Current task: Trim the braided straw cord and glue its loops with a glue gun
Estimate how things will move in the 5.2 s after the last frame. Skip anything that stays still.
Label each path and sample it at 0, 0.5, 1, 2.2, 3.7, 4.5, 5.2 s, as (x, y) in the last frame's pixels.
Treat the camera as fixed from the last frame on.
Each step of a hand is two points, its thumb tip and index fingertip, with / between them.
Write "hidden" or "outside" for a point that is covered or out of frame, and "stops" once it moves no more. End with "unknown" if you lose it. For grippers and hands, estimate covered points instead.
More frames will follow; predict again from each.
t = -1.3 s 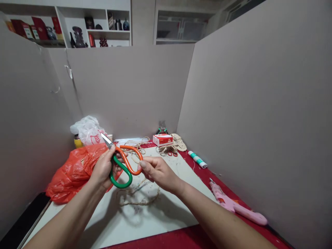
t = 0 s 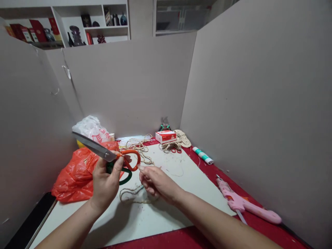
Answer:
large scissors with orange and green handles: (114, 158) (134, 168) (113, 151) (114, 150) (118, 161) (97, 161) (113, 167)
left hand: (124, 161)/(121, 157) (136, 173)/(134, 163) (114, 142)/(118, 145) (111, 145)/(113, 154) (119, 148)/(118, 156) (101, 148)/(98, 157) unknown
right hand: (139, 166)/(143, 179) (132, 159)/(134, 170) (138, 164)/(141, 176) (134, 157)/(137, 164) (136, 168)/(144, 183) (99, 242)/(108, 237) unknown

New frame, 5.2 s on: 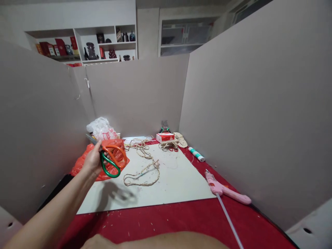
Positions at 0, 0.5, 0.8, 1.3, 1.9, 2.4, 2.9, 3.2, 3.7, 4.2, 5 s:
large scissors with orange and green handles: (122, 152) (136, 155) (165, 158) (181, 121) (160, 121) (147, 137) (139, 156) (141, 154) (133, 161) (130, 157) (134, 160)
braided straw cord: (145, 168) (145, 168) (145, 168) (152, 170) (151, 167) (127, 162) (126, 171) (125, 170) (119, 178) (116, 175) (127, 177)

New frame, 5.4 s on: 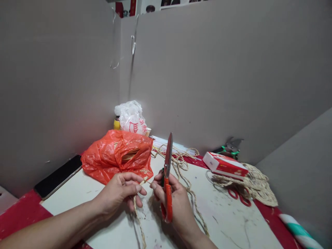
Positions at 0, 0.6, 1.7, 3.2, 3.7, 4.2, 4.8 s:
large scissors with orange and green handles: (167, 178) (172, 173) (240, 165) (222, 157) (227, 158) (220, 159) (222, 161)
braided straw cord: (139, 198) (137, 195) (176, 175) (181, 113) (176, 171) (171, 178) (170, 177)
left hand: (144, 187)/(144, 184) (142, 184)/(143, 182) (174, 154)/(170, 156) (178, 98)/(181, 95) (158, 180)/(171, 170) unknown
right hand: (150, 185)/(156, 180) (157, 177)/(161, 176) (230, 161)/(229, 163) (214, 160)/(215, 162) (216, 162)/(216, 164) (211, 162)/(211, 163) (211, 162)/(211, 163)

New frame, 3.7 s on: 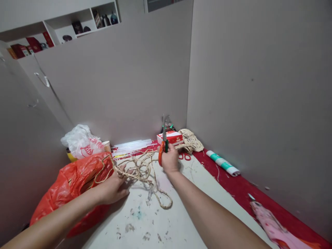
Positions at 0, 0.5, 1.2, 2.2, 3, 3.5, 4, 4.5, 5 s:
braided straw cord: (139, 173) (138, 182) (143, 179) (136, 173) (131, 176) (131, 176) (131, 176) (142, 176) (130, 175)

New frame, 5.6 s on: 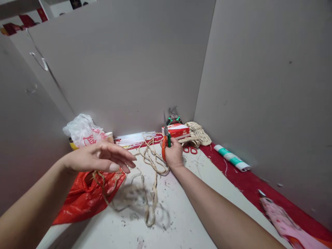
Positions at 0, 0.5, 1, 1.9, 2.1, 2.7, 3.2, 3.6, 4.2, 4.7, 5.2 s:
large scissors with orange and green handles: (167, 136) (166, 136) (160, 138) (138, 158) (139, 158) (139, 159) (137, 160) (136, 161) (139, 160) (136, 160) (135, 163)
braided straw cord: (143, 183) (147, 184) (138, 186) (111, 208) (113, 209) (119, 209) (120, 214) (121, 214) (121, 212) (120, 211) (123, 211)
left hand: (121, 159)/(130, 153) (136, 157)/(135, 157) (120, 152)/(120, 150) (86, 157)/(90, 149) (90, 159)/(90, 150) (98, 162)/(101, 150) (105, 163)/(105, 156) (105, 163)/(109, 153) (102, 157)/(106, 157) (97, 152)/(100, 153) (107, 156)/(108, 159)
right hand: (161, 141)/(163, 142) (161, 140)/(163, 143) (155, 143)/(157, 143) (136, 164)/(142, 158) (137, 164)/(142, 157) (136, 164)/(143, 157) (135, 165)/(144, 162) (133, 166)/(144, 163) (135, 165)/(144, 162) (137, 167)/(140, 162) (135, 170)/(138, 164)

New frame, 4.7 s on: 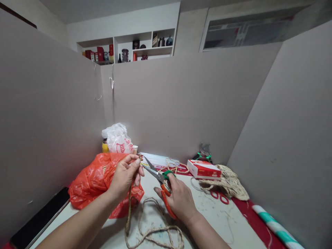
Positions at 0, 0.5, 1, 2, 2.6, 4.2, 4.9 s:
large scissors with orange and green handles: (162, 180) (160, 182) (160, 184) (168, 172) (217, 164) hidden (183, 170)
braided straw cord: (149, 220) (151, 221) (151, 221) (158, 214) (177, 208) hidden (168, 200)
left hand: (142, 159)/(140, 160) (147, 165)/(145, 168) (146, 168)/(145, 173) (152, 154)/(150, 157) outside outside outside/(45, 246)
right hand: (161, 187)/(165, 183) (159, 189)/(163, 184) (156, 191)/(164, 189) (151, 193)/(156, 181) (192, 164)/(200, 166) unknown

